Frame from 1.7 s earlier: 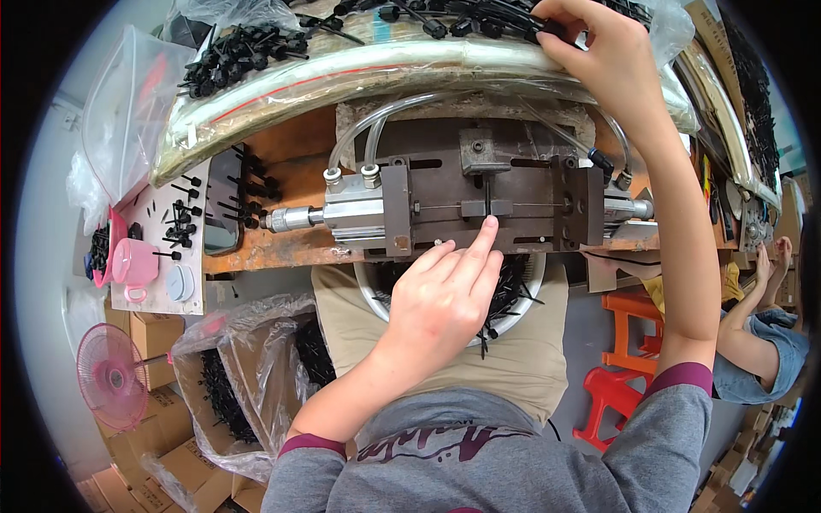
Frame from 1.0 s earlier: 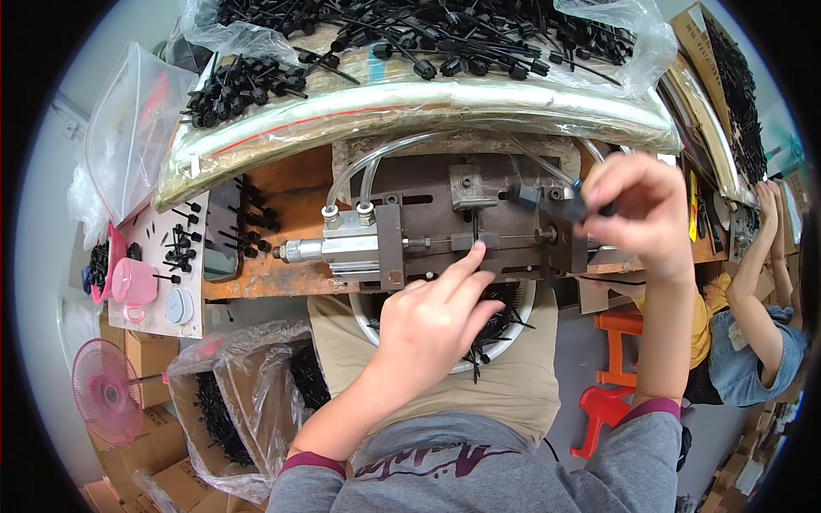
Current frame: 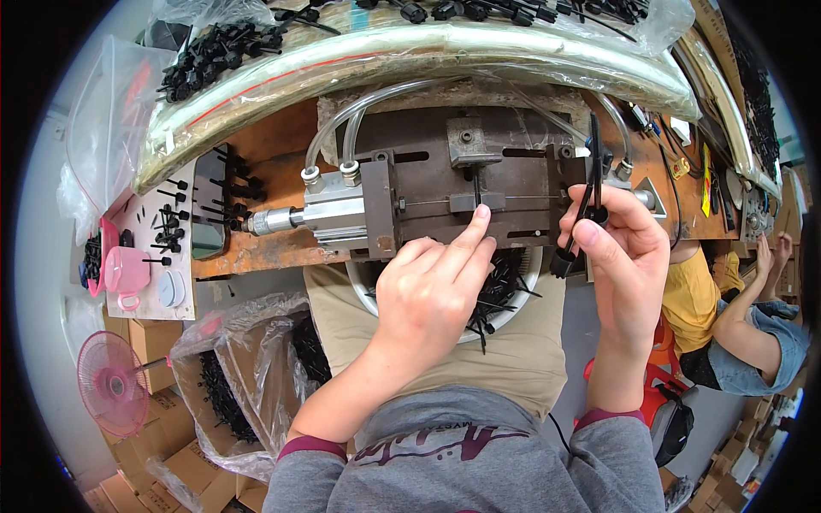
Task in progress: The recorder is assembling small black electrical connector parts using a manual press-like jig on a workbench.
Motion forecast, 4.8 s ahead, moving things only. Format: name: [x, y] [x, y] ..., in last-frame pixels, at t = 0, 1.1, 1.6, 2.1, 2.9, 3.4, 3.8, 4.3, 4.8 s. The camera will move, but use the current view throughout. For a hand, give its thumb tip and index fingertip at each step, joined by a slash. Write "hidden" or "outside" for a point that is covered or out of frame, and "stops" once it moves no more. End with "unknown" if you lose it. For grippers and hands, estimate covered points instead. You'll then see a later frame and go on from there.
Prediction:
bunch of black connector parts: [589, 209] [609, 221] [536, 240] hidden hidden hidden hidden hidden hidden
bunch of black connector parts: hidden hidden hidden hidden hidden hidden hidden [523, 154] [469, 238]
left hand: [481, 271]/[482, 246] [482, 272]/[482, 247] [465, 146]/[457, 104] [436, 12]/[411, 12] [485, 282]/[480, 258] [488, 271]/[480, 251] [499, 282]/[493, 244] [509, 219]/[499, 143] [476, 250]/[496, 250]
right hand: [574, 231]/[573, 190] [560, 256]/[595, 218] [525, 273]/[526, 242] [494, 271]/[484, 244] outside outside outside [507, 166]/[494, 135] [507, 312]/[504, 281]

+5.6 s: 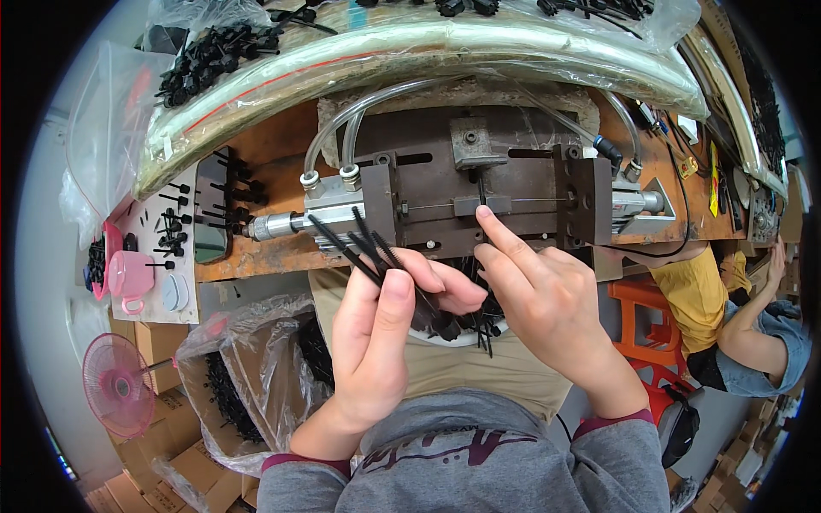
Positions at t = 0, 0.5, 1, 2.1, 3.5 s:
bunch of black connector parts: [369, 253] [414, 262] [362, 254] [382, 268] [424, 279]
black stemmed connector part: [481, 192] [484, 214] hidden hidden hidden
black stemmed connector part: hidden hidden [482, 192] [480, 209] hidden
left hand: [386, 266]/[429, 281] [424, 268]/[461, 279] [383, 274]/[421, 299] [414, 279]/[432, 266] [440, 284]/[476, 277]
right hand: [493, 276]/[491, 256] [489, 352]/[480, 325] [498, 283]/[497, 261] [503, 292]/[503, 269] [490, 355]/[475, 321]

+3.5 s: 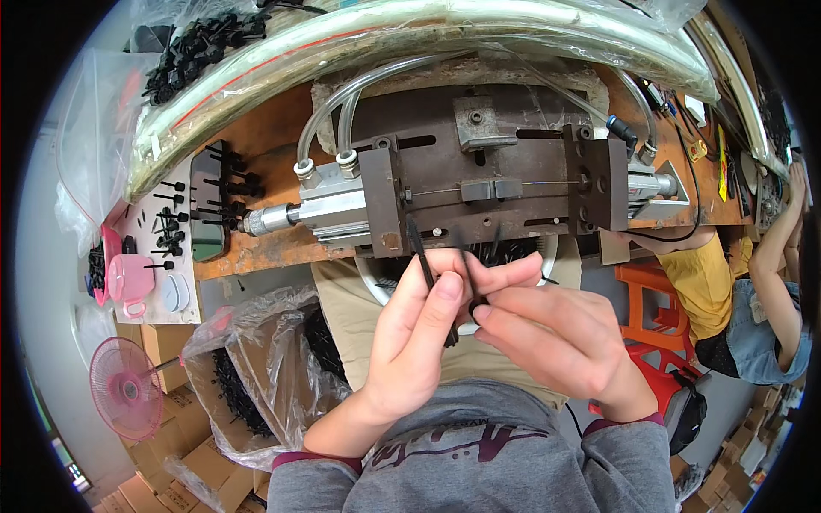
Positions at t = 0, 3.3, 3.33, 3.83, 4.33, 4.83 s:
black stemmed connector part: hidden hidden hidden outside [483, 244] [489, 176]
left hand: [448, 277]/[486, 268] [495, 264]/[496, 241] [494, 264]/[495, 241] [511, 286]/[519, 235] [464, 318]/[459, 238] [490, 265]/[493, 239]
right hand: [502, 349]/[486, 315] outside outside outside [521, 194]/[502, 157] outside

